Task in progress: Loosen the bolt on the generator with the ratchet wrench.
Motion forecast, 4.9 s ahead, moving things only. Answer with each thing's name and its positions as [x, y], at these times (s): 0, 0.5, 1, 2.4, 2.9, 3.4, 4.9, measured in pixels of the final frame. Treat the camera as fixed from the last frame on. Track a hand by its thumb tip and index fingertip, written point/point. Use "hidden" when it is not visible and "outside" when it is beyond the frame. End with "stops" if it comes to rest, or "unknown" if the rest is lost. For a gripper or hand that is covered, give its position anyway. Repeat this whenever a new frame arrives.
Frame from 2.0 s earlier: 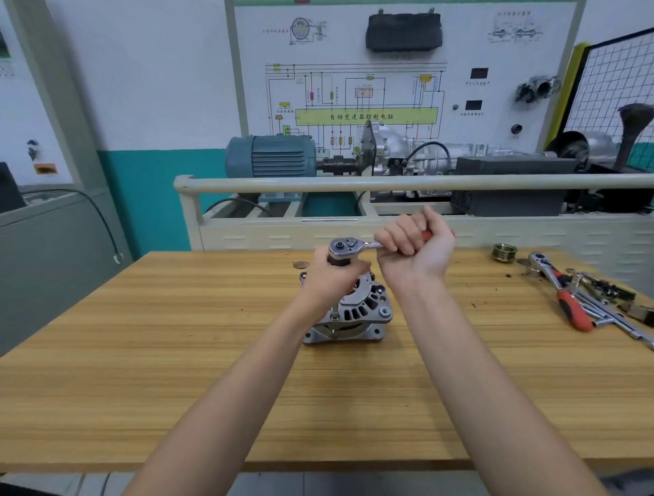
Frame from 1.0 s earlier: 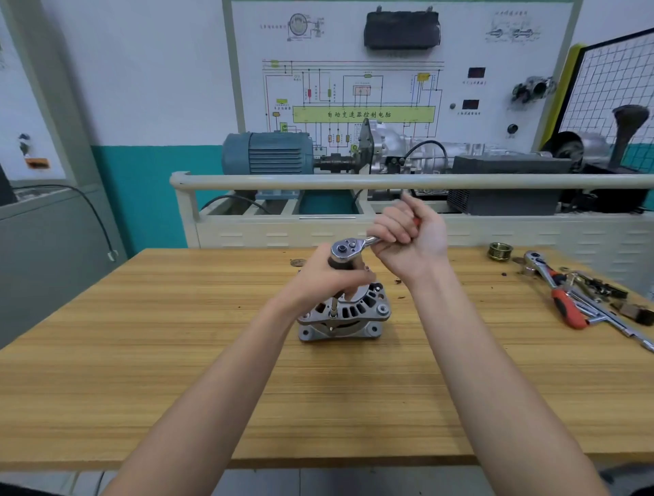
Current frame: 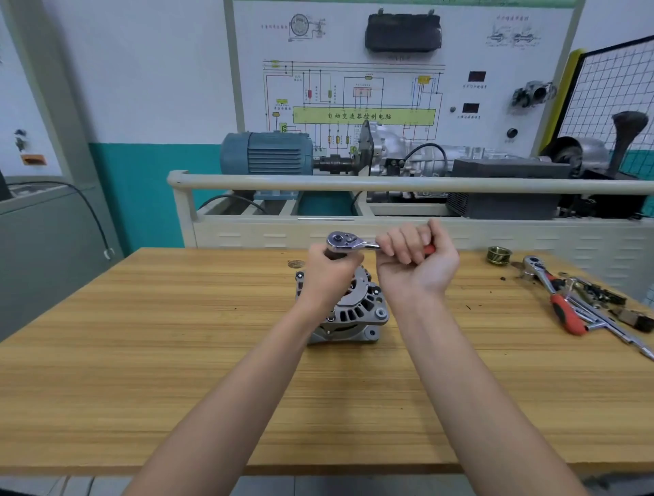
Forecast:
left hand: [356, 258]/[344, 262] [369, 270]/[350, 279] [376, 278]/[355, 283] [374, 275]/[351, 280] [370, 269]/[353, 275] [360, 259]/[354, 269] [376, 275]/[351, 282]
right hand: [418, 218]/[426, 243] [398, 198]/[416, 219] [399, 199]/[416, 219] [394, 193]/[410, 212] [413, 207]/[423, 230] [427, 221]/[429, 248] [403, 202]/[420, 222]

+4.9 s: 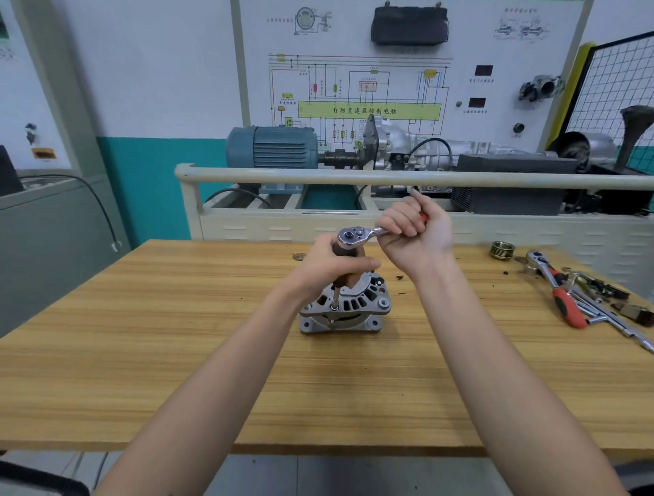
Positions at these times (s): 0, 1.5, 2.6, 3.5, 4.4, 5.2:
left hand: [379, 265]/[355, 271] [375, 264]/[355, 267] [380, 266]/[360, 272] [373, 257]/[355, 263] [362, 251]/[355, 259] [374, 261]/[358, 268]
right hand: [407, 194]/[423, 213] [402, 189]/[419, 207] [403, 189]/[419, 207] [405, 190]/[420, 208] [430, 215]/[432, 238] [409, 191]/[424, 211]

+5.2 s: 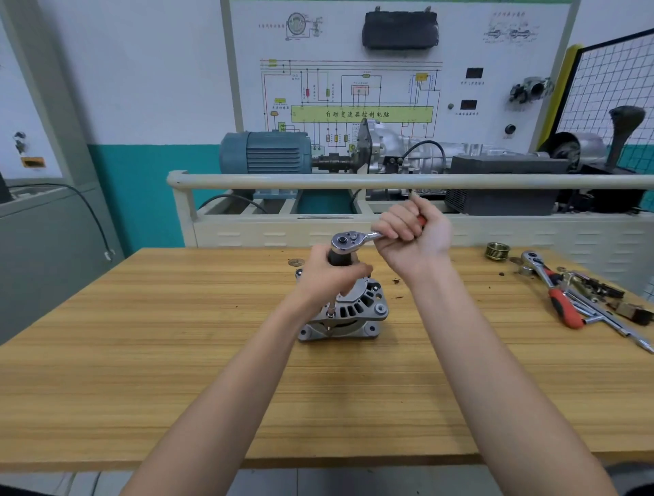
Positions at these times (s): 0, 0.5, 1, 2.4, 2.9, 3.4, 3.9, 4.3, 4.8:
red-handled ratchet wrench with extension: [374, 236] [377, 248] [378, 244] [380, 251] [378, 238] [370, 234] [377, 238] [378, 248] [374, 238]
left hand: [369, 268]/[353, 275] [361, 262]/[356, 272] [360, 261]/[353, 270] [359, 255]/[352, 269] [361, 263]/[349, 268] [372, 272]/[352, 277] [369, 267]/[355, 275] [358, 256]/[346, 265] [367, 265]/[350, 273]
right hand: [403, 196]/[419, 216] [426, 218]/[431, 244] [422, 214]/[429, 236] [428, 223]/[434, 247] [411, 206]/[425, 223] [395, 196]/[414, 212] [411, 203]/[425, 224] [426, 220]/[431, 243] [406, 201]/[422, 221]

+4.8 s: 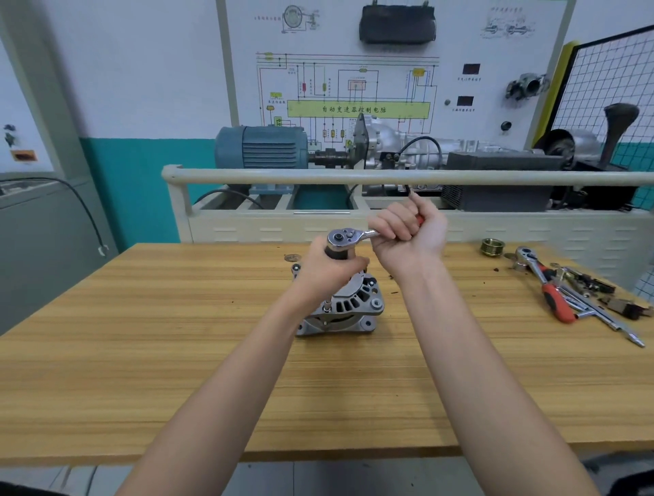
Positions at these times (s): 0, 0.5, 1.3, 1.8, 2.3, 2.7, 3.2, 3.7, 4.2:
left hand: [363, 260]/[346, 268] [367, 265]/[347, 272] [362, 260]/[347, 265] [369, 262]/[350, 271] [367, 258]/[351, 267] [355, 250]/[345, 258] [360, 250]/[344, 259] [361, 259]/[346, 266] [357, 256]/[341, 258]
right hand: [403, 196]/[419, 216] [387, 186]/[406, 203] [401, 192]/[416, 211] [390, 186]/[409, 205] [415, 205]/[426, 227] [421, 217]/[431, 247] [394, 198]/[386, 219] [383, 208]/[379, 216] [385, 221]/[396, 227]

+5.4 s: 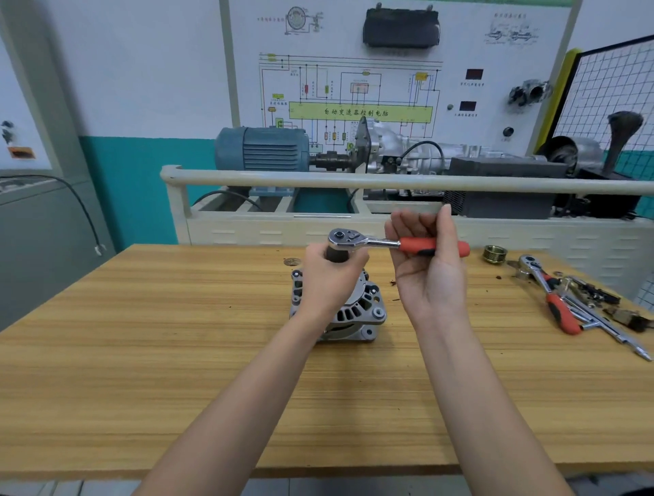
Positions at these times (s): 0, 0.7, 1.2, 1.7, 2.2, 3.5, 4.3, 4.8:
red-handled ratchet wrench with extension: [386, 243] [386, 242] [387, 249] [377, 238] [379, 235] [369, 237] [374, 239] [381, 235]
left hand: [363, 251]/[352, 266] [372, 267]/[355, 278] [364, 249]/[355, 260] [357, 257]/[343, 266] [369, 268]/[348, 276] [374, 273]/[347, 278] [367, 262]/[348, 268] [368, 261]/[349, 267]
right hand: [435, 205]/[416, 216] [421, 207]/[404, 214] [435, 225]/[415, 235] [416, 201]/[422, 222] [400, 202]/[385, 209] [394, 192]/[414, 217] [405, 202]/[421, 227] [425, 192]/[433, 216]

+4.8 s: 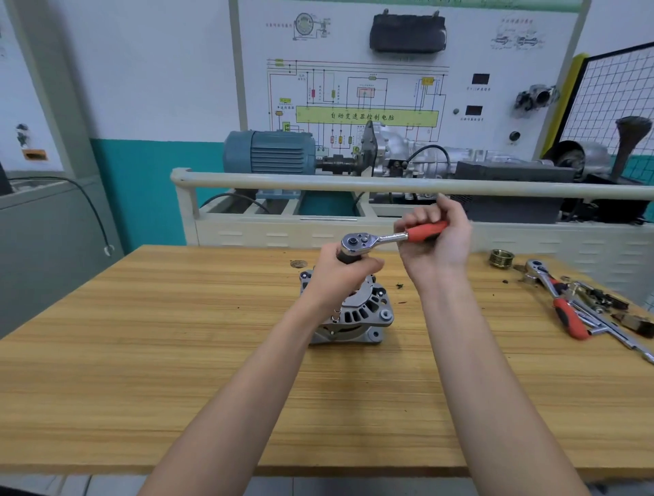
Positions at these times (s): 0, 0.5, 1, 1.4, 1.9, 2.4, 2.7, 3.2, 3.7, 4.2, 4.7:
red-handled ratchet wrench with extension: [390, 238] [394, 250] [391, 256] [388, 240] [393, 257] [391, 235] [397, 259] [393, 238] [386, 234] [394, 256] [375, 220]
left hand: [377, 264]/[359, 269] [375, 251]/[362, 265] [369, 256]/[357, 260] [378, 267]/[359, 275] [366, 250]/[354, 261] [373, 263]/[356, 271] [370, 254]/[356, 265] [373, 254]/[357, 262] [379, 269]/[358, 274] [366, 252]/[355, 263] [373, 264]/[351, 271]
right hand: [433, 196]/[442, 220] [419, 237]/[441, 258] [417, 250]/[433, 271] [404, 225]/[421, 240] [417, 252]/[432, 275] [398, 207]/[407, 228] [419, 245]/[415, 264] [403, 232]/[422, 244] [392, 225]/[419, 235] [404, 252]/[418, 268] [375, 211]/[401, 215]

